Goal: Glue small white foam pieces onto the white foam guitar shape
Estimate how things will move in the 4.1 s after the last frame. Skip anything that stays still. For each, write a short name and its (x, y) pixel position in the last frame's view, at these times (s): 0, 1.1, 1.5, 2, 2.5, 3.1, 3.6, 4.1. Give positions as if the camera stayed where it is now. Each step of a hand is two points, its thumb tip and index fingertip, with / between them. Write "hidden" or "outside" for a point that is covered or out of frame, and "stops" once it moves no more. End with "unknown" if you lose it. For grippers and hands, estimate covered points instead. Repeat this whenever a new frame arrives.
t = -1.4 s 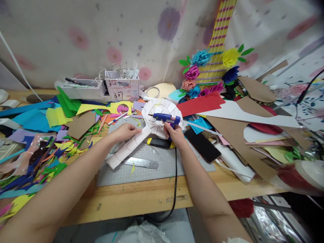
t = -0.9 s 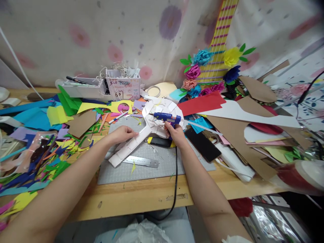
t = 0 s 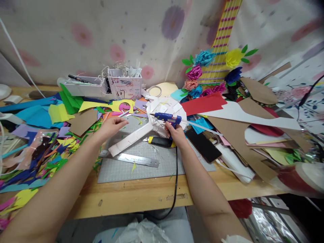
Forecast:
blue hot glue gun: (169, 118) (165, 120) (172, 115) (170, 117) (166, 119) (157, 124) (141, 137) (148, 136)
white foam guitar shape: (155, 123) (155, 123) (156, 122) (150, 112) stops
small white foam piece: hidden (121, 134) hidden hidden hidden (102, 125) (108, 124) (102, 122)
left hand: (129, 123)/(128, 125) (125, 128)/(126, 129) (142, 142)/(136, 133) (131, 127)/(127, 123) unknown
right hand: (164, 121)/(166, 128) (162, 123)/(163, 130) (169, 119)/(168, 125) (167, 120)/(166, 126) (162, 122)/(162, 128) (153, 129)/(154, 134) (140, 143)/(142, 145) (146, 142)/(147, 141)

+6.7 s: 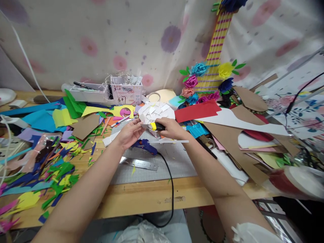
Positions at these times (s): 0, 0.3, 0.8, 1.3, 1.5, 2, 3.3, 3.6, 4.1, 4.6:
left hand: (145, 123)/(144, 119) (145, 124)/(145, 120) (146, 126)/(147, 121) (144, 128)/(144, 122) (143, 127)/(142, 122) (145, 128)/(144, 123) (145, 129)/(146, 127) (147, 130)/(146, 129) (141, 123)/(141, 122) (142, 123)/(144, 125)

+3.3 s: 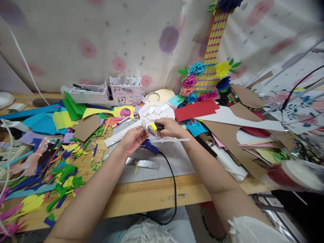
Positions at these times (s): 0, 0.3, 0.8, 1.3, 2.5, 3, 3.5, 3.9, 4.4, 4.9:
yellow and black utility knife: (157, 126) (159, 126) (157, 122) (158, 125) (164, 123) (177, 115) (170, 115) (174, 115) (166, 116) (152, 125)
small white foam piece: (144, 124) (145, 125) (143, 121) (145, 123) (142, 124) (135, 122) (160, 124) (168, 126) (146, 123) (137, 127)
left hand: (147, 129)/(147, 127) (148, 129)/(147, 129) (143, 123)/(142, 122) (144, 123)/(145, 125) (146, 124)/(143, 127) (140, 125)/(136, 123) (159, 126)/(162, 125) (168, 125)/(166, 123) (148, 123)/(149, 124) (135, 127)/(135, 124)
right hand: (158, 131)/(156, 130) (160, 130)/(158, 130) (159, 127)/(156, 126) (160, 130)/(156, 128) (165, 128)/(162, 127) (176, 121)/(174, 119) (163, 125)/(166, 123) (170, 129)/(174, 123) (161, 125)/(163, 119) (156, 128)/(153, 126)

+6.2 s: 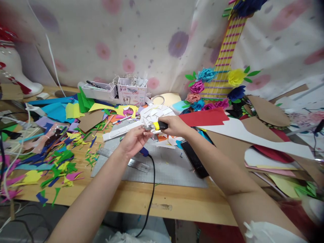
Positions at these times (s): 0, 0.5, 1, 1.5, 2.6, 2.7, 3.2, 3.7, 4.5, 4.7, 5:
blue hot glue gun: (143, 151) (143, 151) (143, 151) (143, 151) (143, 151) (143, 151) (143, 151) (133, 133) (142, 115) (143, 116) (148, 114)
white foam guitar shape: (150, 117) (150, 117) (150, 117) (150, 117) (150, 117) (150, 117) (150, 117) (147, 121) (147, 121) (145, 122) (144, 120)
yellow and black utility knife: (160, 126) (159, 125) (164, 119) (158, 125) (164, 123) (165, 129) (160, 143) (166, 146) stops
small white foam piece: (147, 126) (145, 124) (145, 123) (143, 125) (135, 123) (123, 119) (101, 118) (111, 125) (126, 131) (127, 132) (128, 134)
left hand: (148, 129)/(146, 126) (146, 128)/(146, 126) (148, 127)/(146, 126) (147, 129)/(145, 128) (137, 128)/(137, 125) (127, 123)/(128, 120) (109, 123)/(106, 123) (112, 126)/(113, 126) (123, 132)/(127, 132) (124, 133)/(128, 134) (125, 135)/(128, 136)
right hand: (163, 130)/(163, 129) (161, 128)/(160, 128) (164, 124)/(161, 122) (159, 129)/(158, 128) (164, 129)/(164, 125) (163, 134)/(166, 129) (156, 150)/(157, 141) (138, 142)/(137, 141) (146, 125)/(147, 123) (147, 124)/(148, 123) (151, 122)/(153, 122)

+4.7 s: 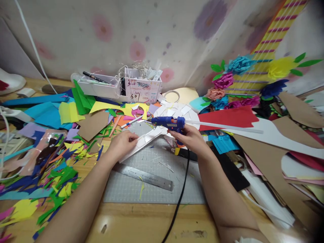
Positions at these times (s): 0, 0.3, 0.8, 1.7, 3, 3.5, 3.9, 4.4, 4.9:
blue hot glue gun: (169, 123) (176, 120) (182, 119) (214, 111) (251, 119) (251, 134) (244, 142) (237, 149) (241, 152)
white foam guitar shape: (166, 127) (167, 126) (169, 130) (169, 130) (169, 130) (176, 138) (177, 138) (177, 136) (178, 135)
left hand: (137, 140)/(140, 140) (138, 142)/(141, 142) (135, 134)/(134, 134) (133, 132)/(130, 129) (128, 131)/(125, 128) (169, 131)/(162, 124) (173, 131)/(164, 129) (174, 134)/(164, 133) (172, 132)/(163, 132)
right hand: (170, 132)/(168, 128) (175, 128)/(174, 126) (178, 125)/(177, 124) (203, 117)/(201, 117) (212, 123)/(209, 123) (209, 132)/(206, 136) (198, 137)/(193, 136) (189, 141)/(185, 138) (190, 143)/(187, 141)

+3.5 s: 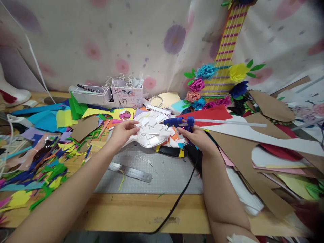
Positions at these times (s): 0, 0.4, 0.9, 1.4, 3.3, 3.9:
blue hot glue gun: (181, 123) (171, 128) (164, 131) (165, 133) (175, 125) (176, 125)
left hand: (142, 129)/(140, 124) (147, 129)/(142, 128) (147, 131)/(142, 132) (146, 130)/(141, 131) (135, 118)/(133, 121) (133, 123)/(133, 120)
right hand: (176, 128)/(179, 133) (168, 133)/(168, 133) (162, 137)/(162, 135) (162, 138)/(163, 138) (172, 130)/(172, 134) (172, 130)/(173, 134)

